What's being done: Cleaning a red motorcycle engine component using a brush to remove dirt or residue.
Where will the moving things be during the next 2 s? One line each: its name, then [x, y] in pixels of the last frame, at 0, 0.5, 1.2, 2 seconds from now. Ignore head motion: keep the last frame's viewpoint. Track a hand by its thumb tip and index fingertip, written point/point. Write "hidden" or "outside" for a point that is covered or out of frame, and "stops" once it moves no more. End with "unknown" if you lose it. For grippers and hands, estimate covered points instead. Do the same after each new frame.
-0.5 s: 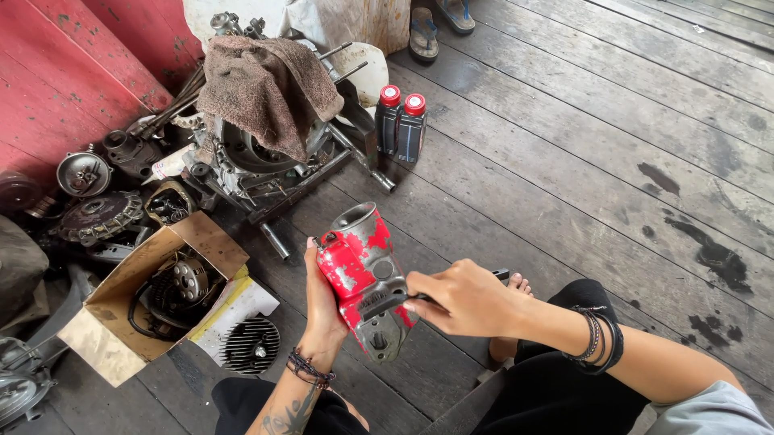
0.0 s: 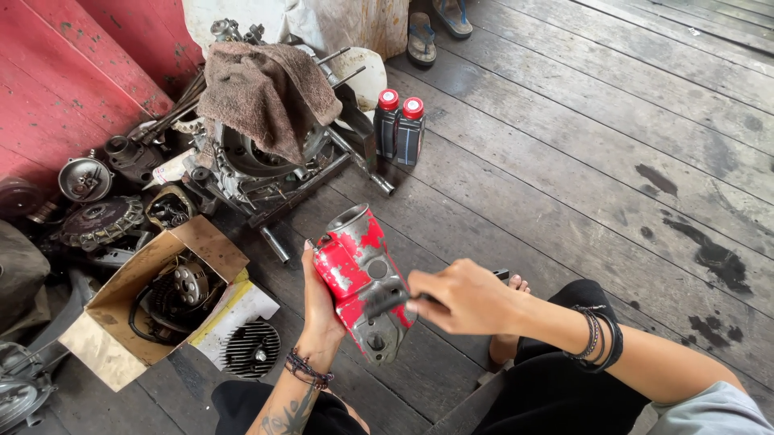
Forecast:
black-handled brush: [426, 294] [430, 313] [438, 284] [435, 281]
right hand: [416, 309]/[422, 304] [422, 321]/[428, 316] [425, 296]/[429, 293] [423, 294]/[425, 292]

